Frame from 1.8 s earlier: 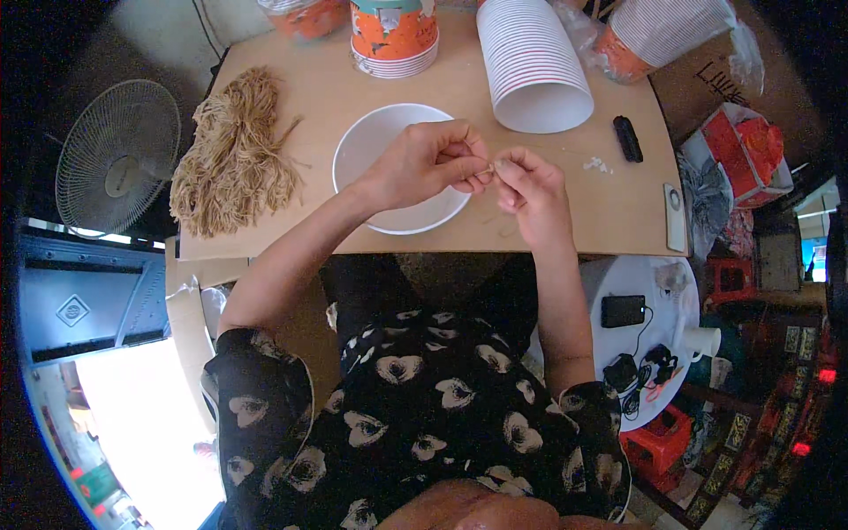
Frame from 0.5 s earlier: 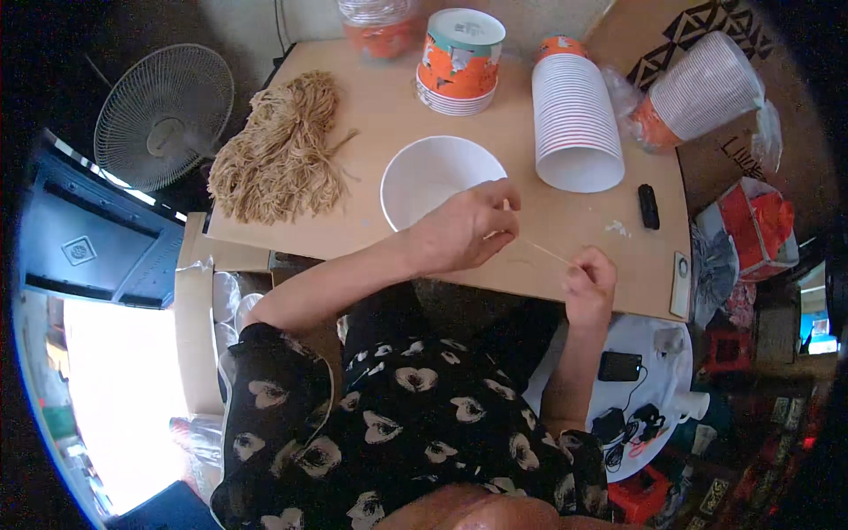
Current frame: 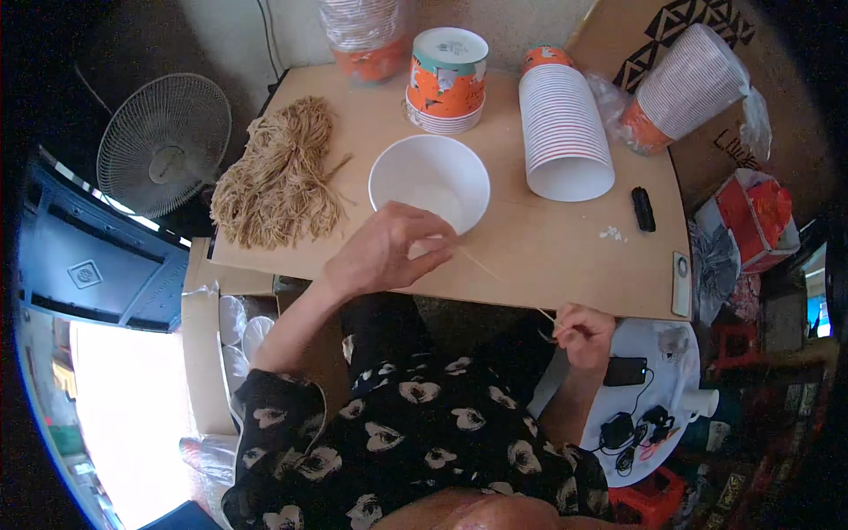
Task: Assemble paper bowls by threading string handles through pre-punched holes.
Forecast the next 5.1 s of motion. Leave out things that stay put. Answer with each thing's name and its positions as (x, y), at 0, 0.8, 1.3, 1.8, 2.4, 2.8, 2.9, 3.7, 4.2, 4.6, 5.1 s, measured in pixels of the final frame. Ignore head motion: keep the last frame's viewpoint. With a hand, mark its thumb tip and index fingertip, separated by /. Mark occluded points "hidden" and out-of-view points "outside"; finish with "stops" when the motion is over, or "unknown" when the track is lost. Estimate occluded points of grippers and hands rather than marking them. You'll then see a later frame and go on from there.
tan twine string: (501, 281) (417, 274) (470, 303) (466, 299) (413, 283) (410, 279) (414, 278) (497, 268) (482, 247) (467, 251) (463, 265)
left hand: (448, 261)/(454, 240) (488, 323)/(501, 281) (459, 309)/(463, 302) (452, 303)/(455, 296) (487, 322)/(491, 298) (484, 314)/(486, 306) (487, 310)/(488, 306) (478, 215)/(469, 200) (436, 232)/(438, 218) (441, 208)/(449, 200) (462, 262)/(477, 245)
right hand: (559, 331)/(556, 330) (491, 318)/(485, 316) (509, 304)/(506, 305) (535, 286)/(531, 286) (495, 310)/(498, 308) (519, 283)/(511, 264) (519, 284)/(501, 262) (500, 272)/(497, 267) (486, 247)/(484, 245) (473, 229)/(474, 225) (469, 256)/(464, 261)

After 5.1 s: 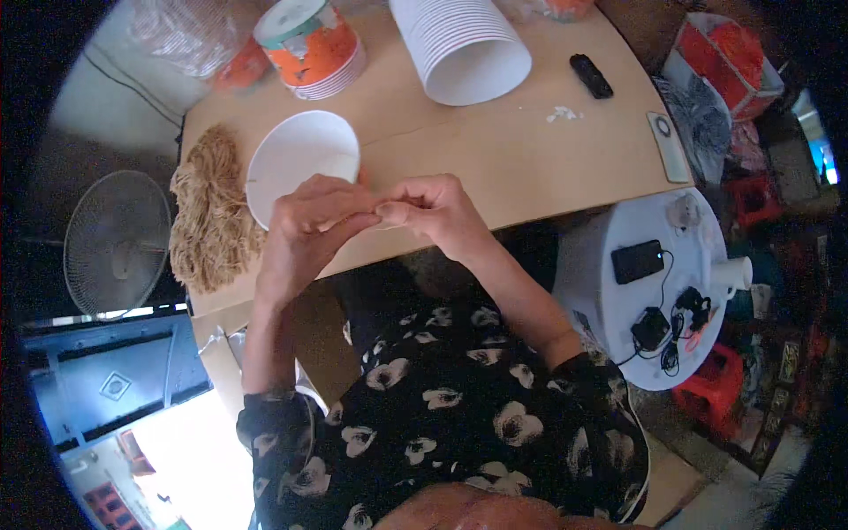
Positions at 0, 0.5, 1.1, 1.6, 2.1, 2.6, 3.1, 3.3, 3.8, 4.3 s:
orange paper bowl with white interior: (303, 163) (303, 163) (303, 163) (311, 157) (313, 155) (311, 156) (307, 164) (301, 169) (311, 176) (304, 233)
tan twine string: (379, 223) (390, 224) (385, 224) (388, 204) (380, 200) (375, 199) (362, 154) (361, 164) (361, 171) (333, 164)
left hand: (372, 221)/(379, 197) (375, 223)/(376, 215) (368, 224)/(364, 220) (344, 169)/(347, 157) (350, 169)/(356, 158) (350, 169)/(348, 163) (349, 158)/(351, 157) (357, 155)/(357, 155) (351, 154)/(351, 151) (328, 162)/(332, 150)
right hand: (385, 209)/(385, 216) (393, 218)/(390, 224) (398, 226)/(394, 222) (389, 170)/(390, 169) (378, 170)/(383, 168) (376, 165)/(376, 160) (373, 165)/(368, 139) (369, 171)/(365, 141) (366, 197)/(361, 175) (350, 179)/(340, 168)

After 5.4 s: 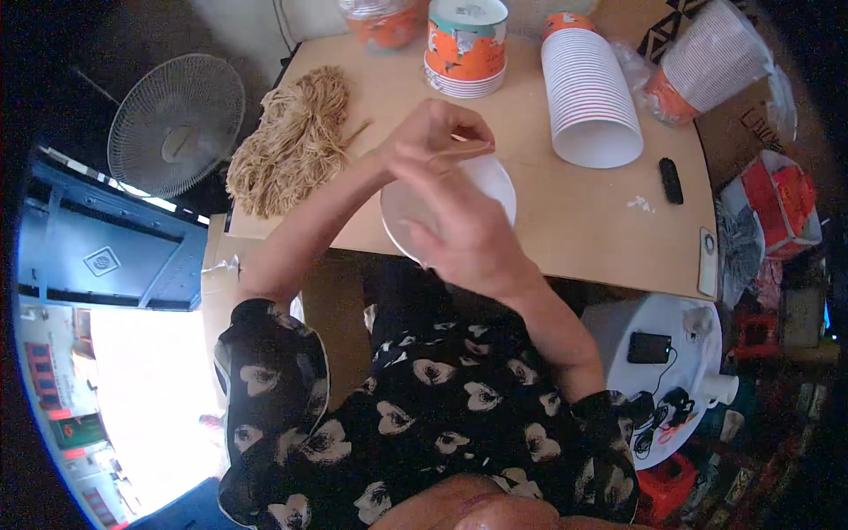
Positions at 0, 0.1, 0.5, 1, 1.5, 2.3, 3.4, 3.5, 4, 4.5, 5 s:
orange paper bowl with white interior: (450, 199) (467, 196) (457, 212) (454, 211) (449, 213) (446, 216) (434, 218) (468, 215) (452, 223) (441, 221) (431, 227)
tan twine string: (480, 146) (478, 145) (476, 173) (482, 176) (475, 188) (470, 202) (436, 225) (477, 229) (459, 220) (456, 225) (463, 176)
left hand: (482, 150)/(484, 147) (480, 146)/(483, 145) (484, 144)/(490, 144) (488, 148)/(492, 149) (490, 143)/(492, 148) (493, 144)/(490, 149) (522, 319)/(545, 270) (214, 468)/(205, 462) (458, 206)/(440, 184) (465, 200)/(463, 181) (459, 180)/(462, 162)
right hand: (413, 228)/(394, 176) (408, 245)/(386, 207) (512, 159)/(512, 141) (505, 154)/(504, 148) (508, 156)/(505, 153) (506, 160)/(503, 156) (482, 158)/(480, 152) (531, 166)/(529, 161) (498, 163)/(497, 158) (491, 169)/(489, 162) (487, 177)/(487, 174)

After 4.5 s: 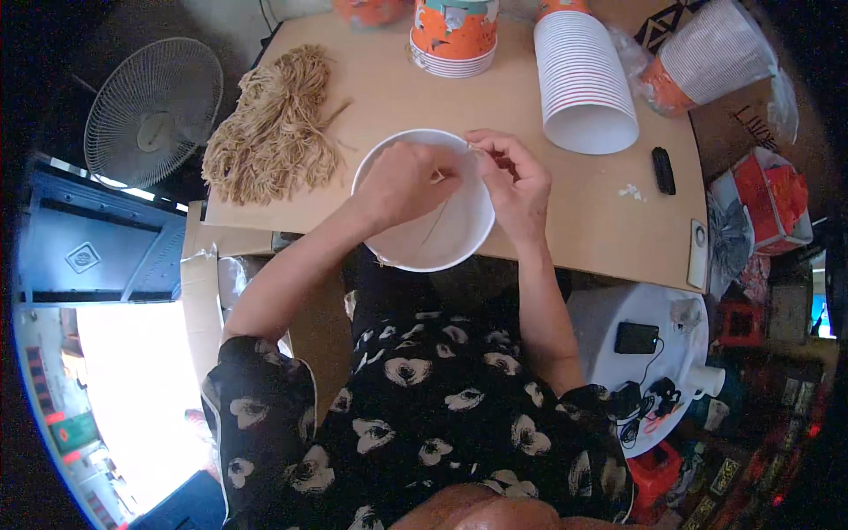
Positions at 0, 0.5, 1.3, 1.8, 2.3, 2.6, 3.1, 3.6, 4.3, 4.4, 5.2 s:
orange paper bowl with white interior: (425, 205) (413, 212) (428, 201) (437, 203) (438, 202) (410, 194) (403, 206) (460, 139) (435, 127) stops
tan twine string: (441, 209) (450, 158) (418, 197) (422, 194) (422, 193) (406, 175) (417, 174) (423, 157) (495, 162) (496, 163) (504, 176)
left hand: (451, 183)/(450, 164) (446, 162)/(449, 143) (480, 152)/(478, 149) (494, 159)/(496, 153) (496, 151)/(500, 146) (499, 153)/(500, 148) (516, 168)/(509, 162) (499, 206)/(499, 187) (480, 204)/(475, 181) (485, 198)/(484, 181) (483, 177)/(493, 162)
right hand: (480, 152)/(478, 144) (475, 160)/(476, 157) (501, 146)/(501, 141) (505, 160)/(507, 156) (506, 167)/(509, 162) (499, 173)/(500, 168) (515, 176)/(499, 170) (548, 191)/(541, 186) (520, 156)/(513, 154) (521, 155)/(513, 155) (531, 171)/(530, 172)

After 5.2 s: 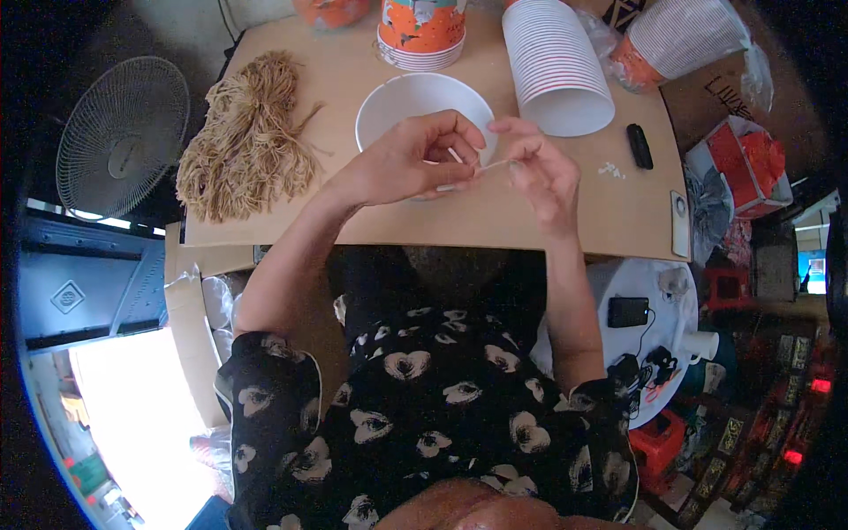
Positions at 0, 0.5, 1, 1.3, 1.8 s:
tan twine string: (488, 167) (450, 131) (457, 118) stops
left hand: (466, 170)/(475, 154) (441, 177)/(453, 163) (440, 176)/(446, 181) (436, 182)/(444, 176) (433, 173)/(437, 157)
right hand: (514, 160)/(513, 161) (483, 176)/(480, 173) (481, 169)/(480, 166) (471, 158)/(465, 156) (454, 156)/(450, 159)

